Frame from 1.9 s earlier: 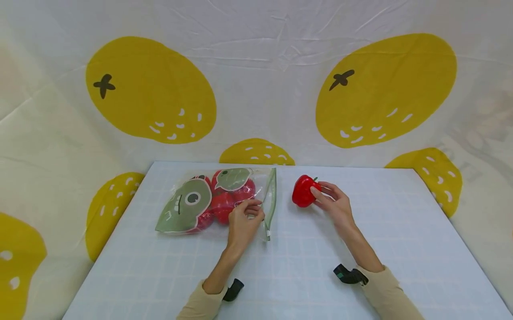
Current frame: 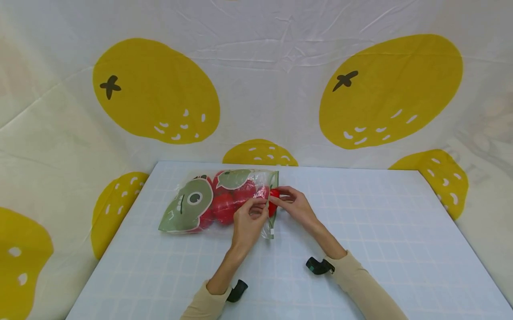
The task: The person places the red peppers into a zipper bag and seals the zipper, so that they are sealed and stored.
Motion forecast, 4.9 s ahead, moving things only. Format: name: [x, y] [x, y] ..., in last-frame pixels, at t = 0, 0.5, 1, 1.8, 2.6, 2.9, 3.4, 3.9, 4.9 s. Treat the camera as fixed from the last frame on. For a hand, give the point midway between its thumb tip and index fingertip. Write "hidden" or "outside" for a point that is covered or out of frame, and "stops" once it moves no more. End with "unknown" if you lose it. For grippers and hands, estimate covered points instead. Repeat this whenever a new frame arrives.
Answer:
red bell pepper: [267, 200] [261, 198] [258, 196] stops
left hand: [267, 206] [269, 208] [271, 210] [270, 212] [265, 228] [264, 236] [266, 252] [269, 250] [271, 246]
right hand: [272, 194] [268, 194] [267, 195] [273, 197] [281, 213] [281, 221] [277, 234] [271, 240] [272, 234]

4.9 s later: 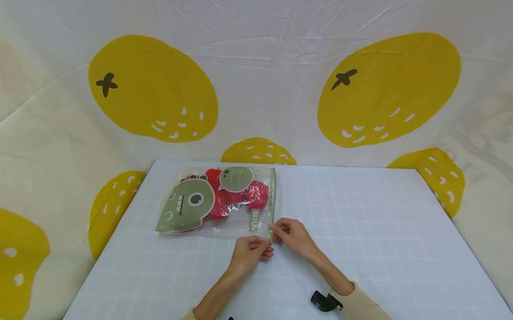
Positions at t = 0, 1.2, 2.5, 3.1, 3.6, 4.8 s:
right hand: [271, 232] [271, 215] [270, 200] [271, 196] [270, 189] unknown

